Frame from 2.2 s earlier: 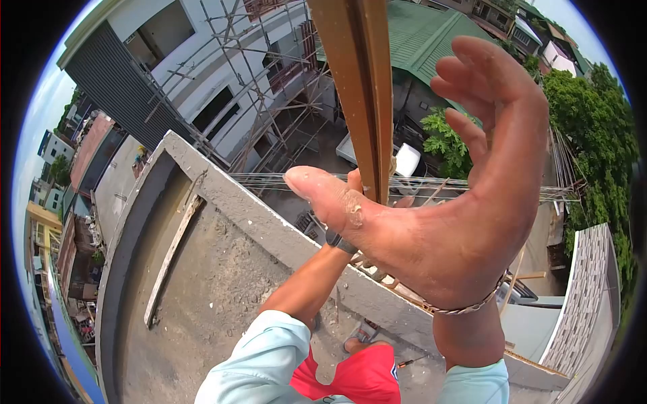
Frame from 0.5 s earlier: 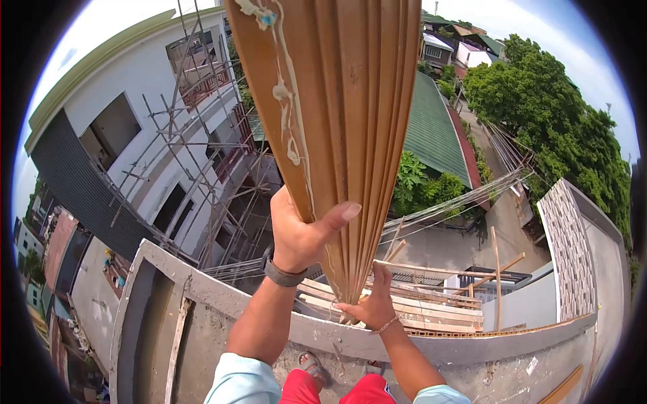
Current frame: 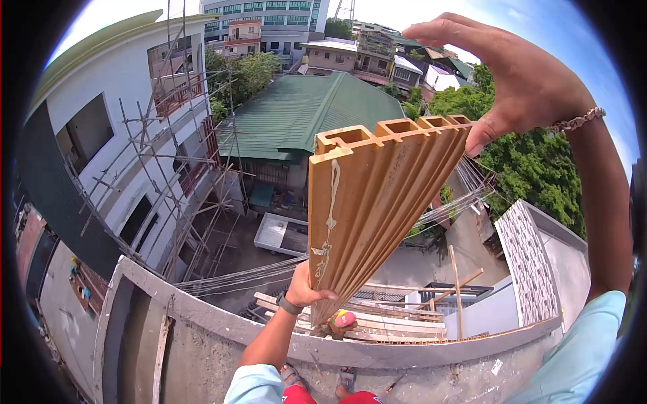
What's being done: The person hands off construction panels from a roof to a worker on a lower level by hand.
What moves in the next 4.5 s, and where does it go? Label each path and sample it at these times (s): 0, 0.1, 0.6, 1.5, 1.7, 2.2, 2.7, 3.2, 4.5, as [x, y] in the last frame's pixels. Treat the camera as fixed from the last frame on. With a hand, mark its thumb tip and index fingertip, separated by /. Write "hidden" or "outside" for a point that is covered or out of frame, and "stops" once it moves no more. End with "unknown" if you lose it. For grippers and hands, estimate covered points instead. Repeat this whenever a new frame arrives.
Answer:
long brown fluted wall panel: [374, 207] [385, 234] [385, 275] [390, 280] [395, 278] [392, 267] [368, 276] [351, 281] [390, 306]
left hand: [337, 295]/[333, 258] [341, 310]/[344, 270] [312, 338]/[315, 289] [245, 351]/[232, 336] [248, 353]/[236, 336] [253, 350]/[241, 333] [237, 349]/[227, 333] [236, 361]/[225, 344] [383, 307]/[379, 302]
right hand: [473, 164]/[428, 52] [461, 215]/[438, 180] [437, 300]/[428, 283] [444, 280]/[433, 261] [446, 275]/[436, 255] [449, 271]/[438, 250] unknown

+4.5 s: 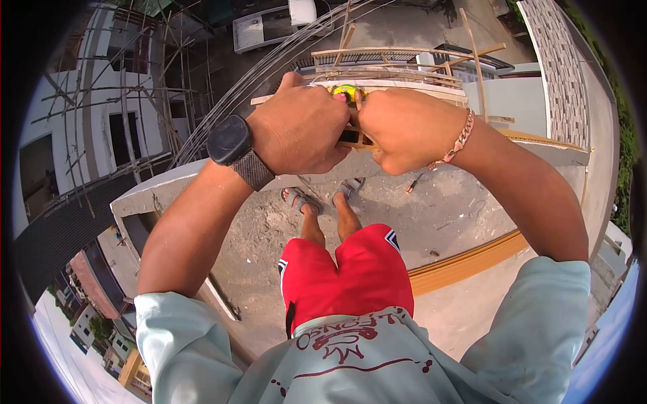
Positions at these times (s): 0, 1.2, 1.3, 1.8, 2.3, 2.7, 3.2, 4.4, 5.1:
long brown fluted wall panel: [354, 136] [407, 142] [403, 141] [392, 134] [386, 133] [380, 130] [375, 127] [366, 127] [365, 127]
left hand: [334, 145]/[325, 133] [353, 168]/[361, 152] [352, 167]/[359, 152] [348, 162]/[353, 150] [347, 160]/[353, 146] [346, 159]/[349, 147] [345, 154]/[347, 145] [341, 145]/[344, 141] [342, 137]/[340, 137]
right hand: [392, 146]/[385, 138] [376, 161]/[379, 162] [374, 159]/[377, 160] [370, 153]/[373, 154] [368, 150]/[370, 152] [366, 150]/[368, 150] [363, 148]/[362, 146] [351, 140]/[353, 139] [351, 136]/[353, 139]

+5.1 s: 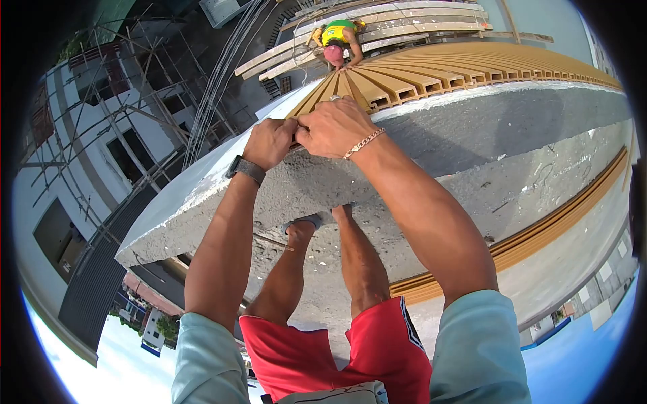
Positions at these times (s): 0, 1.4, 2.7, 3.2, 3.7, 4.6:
long brown fluted wall panel: [334, 93] [311, 95] [303, 92] stops
left hand: [293, 131]/[290, 129] [307, 120]/[301, 128] stops
right hand: [303, 128]/[314, 128] [415, 97]/[421, 74] [412, 100]/[418, 79] stops

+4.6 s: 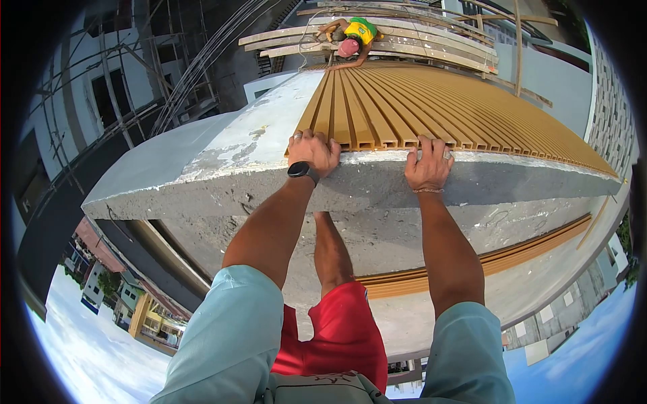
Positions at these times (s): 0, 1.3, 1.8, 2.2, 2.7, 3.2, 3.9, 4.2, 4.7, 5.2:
long brown fluted wall panel: [336, 113] [351, 114] [364, 115] [334, 132] [328, 134] [318, 131] [319, 126] stops
left hand: [331, 141]/[320, 140] [328, 140]/[319, 136] [333, 141]/[323, 135] [334, 148]/[320, 139] [319, 136]/[309, 134] [308, 139]/[306, 135] [312, 147]/[303, 147] [313, 153]/[306, 145] stops
right hand: [414, 150]/[422, 137] [415, 151]/[424, 135] [375, 174]/[365, 142] [365, 169]/[359, 135] [353, 148]/[362, 145] [349, 145]/[351, 136] [344, 148]/[342, 132] stops

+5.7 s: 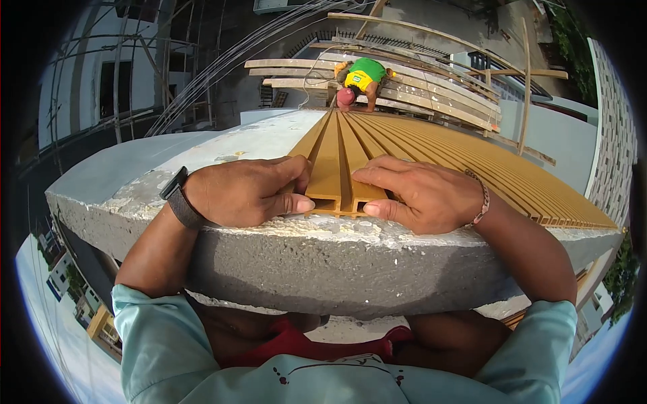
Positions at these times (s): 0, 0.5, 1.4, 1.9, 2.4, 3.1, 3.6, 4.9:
long brown fluted wall panel: [332, 162] [369, 181] [366, 176] [368, 165] [366, 159] [359, 156] [359, 158] [374, 179]
left hand: [310, 208]/[294, 188] [317, 206]/[333, 178] [316, 207]/[330, 178] [355, 210]/[321, 186] [351, 214]/[327, 177] [351, 212]/[319, 184] [352, 214]/[316, 188] [358, 216]/[325, 172]
right hand: [372, 210]/[365, 179] [433, 122]/[395, 127] [440, 225]/[434, 191] [436, 223]/[427, 191] [436, 230]/[405, 184] [440, 227]/[407, 185] [439, 229]/[406, 184] [432, 219]/[403, 168]

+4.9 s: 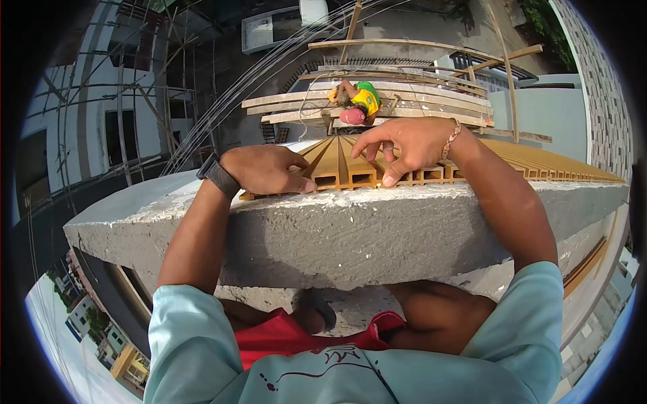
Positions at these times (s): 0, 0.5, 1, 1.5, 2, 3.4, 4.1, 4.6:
long brown fluted wall panel: [334, 164] [330, 170] [327, 176] [328, 175] [319, 173] [322, 177] [329, 182] [290, 160]
left hand: [320, 190]/[299, 169] [320, 168]/[294, 170] [321, 169]/[292, 173] [322, 170]/[286, 178] [314, 155]/[290, 168] [288, 152]/[281, 127] [295, 156]/[285, 133] [256, 151]/[258, 147]
right hand: [390, 187]/[359, 153] [392, 183]/[363, 147] [368, 168]/[354, 165] [351, 159]/[349, 172] [346, 167]/[353, 170] [351, 183]/[342, 178] [353, 184]/[347, 169] [333, 176]/[329, 171]

